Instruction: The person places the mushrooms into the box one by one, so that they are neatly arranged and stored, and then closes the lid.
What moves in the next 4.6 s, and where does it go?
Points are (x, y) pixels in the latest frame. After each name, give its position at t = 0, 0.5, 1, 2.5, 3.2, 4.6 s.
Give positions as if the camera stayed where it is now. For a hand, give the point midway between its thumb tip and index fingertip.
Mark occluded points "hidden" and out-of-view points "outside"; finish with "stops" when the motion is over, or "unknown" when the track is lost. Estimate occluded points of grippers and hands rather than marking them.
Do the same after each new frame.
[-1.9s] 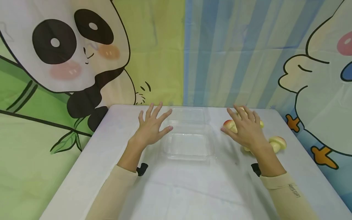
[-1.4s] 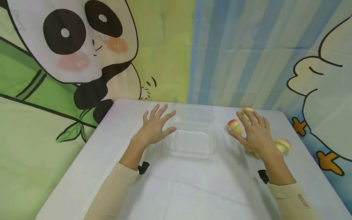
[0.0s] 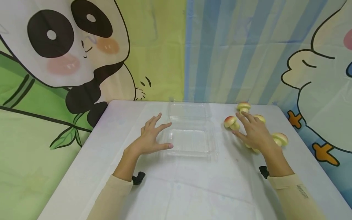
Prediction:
yellow toy mushroom with red-tinted cap: (231, 123) (231, 123) (231, 123) (230, 125) (223, 112) (201, 116)
left hand: (170, 135) (170, 139) (169, 144) (168, 146) stops
right hand: (235, 122) (232, 121) (229, 121) (226, 123) (221, 110) (200, 112)

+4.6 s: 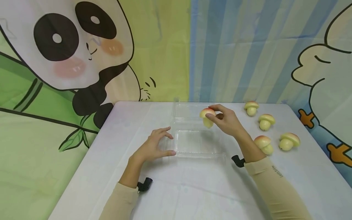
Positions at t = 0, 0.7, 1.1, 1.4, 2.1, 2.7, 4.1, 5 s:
yellow toy mushroom with red-tinted cap: (208, 117) (199, 121) (193, 123) (188, 127) (183, 130) stops
right hand: (206, 112) (197, 117) (190, 119) (184, 123) (179, 127) (177, 126) (192, 124) (210, 123)

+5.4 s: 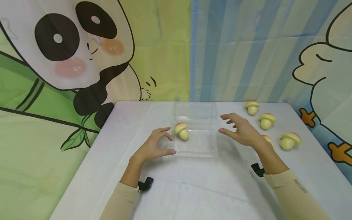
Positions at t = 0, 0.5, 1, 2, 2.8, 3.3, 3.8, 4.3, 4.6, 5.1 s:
yellow toy mushroom with red-tinted cap: (266, 140) (266, 140) (266, 140) (266, 140) (265, 142) (262, 144) (257, 140) (253, 134) (248, 130) (242, 129)
right hand: (220, 125) (233, 126) (247, 126) (259, 133) (260, 140) (256, 143) (252, 138) (249, 132) (245, 128) (239, 126)

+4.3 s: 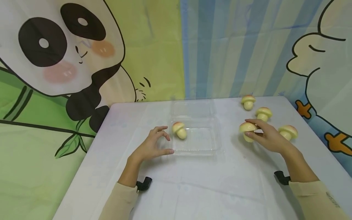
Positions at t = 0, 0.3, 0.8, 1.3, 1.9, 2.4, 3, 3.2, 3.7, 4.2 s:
yellow toy mushroom with red-tinted cap: (248, 131) (243, 128) (237, 127) (230, 124) (221, 121) (212, 122) (205, 123) (204, 123) (198, 124) (196, 125)
right hand: (245, 128) (241, 124) (235, 123) (228, 121) (219, 118) (210, 120) (203, 120) (200, 119) (196, 121) (193, 123)

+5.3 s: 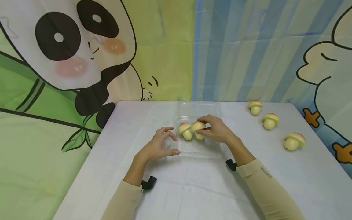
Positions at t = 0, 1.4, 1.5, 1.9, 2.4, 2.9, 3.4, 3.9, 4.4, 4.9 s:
right hand: (197, 127) (197, 128) (198, 128) (202, 128) (212, 123) (224, 121) (241, 122) (253, 126) (268, 130) (278, 132)

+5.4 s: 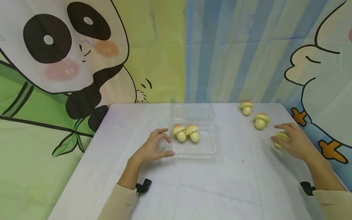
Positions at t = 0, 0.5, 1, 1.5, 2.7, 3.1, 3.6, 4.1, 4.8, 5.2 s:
yellow toy mushroom with red-tinted cap: (282, 139) (282, 139) (283, 139) (283, 141) (272, 138) (264, 137) (255, 133) (248, 129) (232, 124) (227, 123)
right hand: (273, 134) (281, 134) (281, 136) (277, 139) (266, 135) (260, 133) (251, 130) (244, 126) (229, 121) (224, 121)

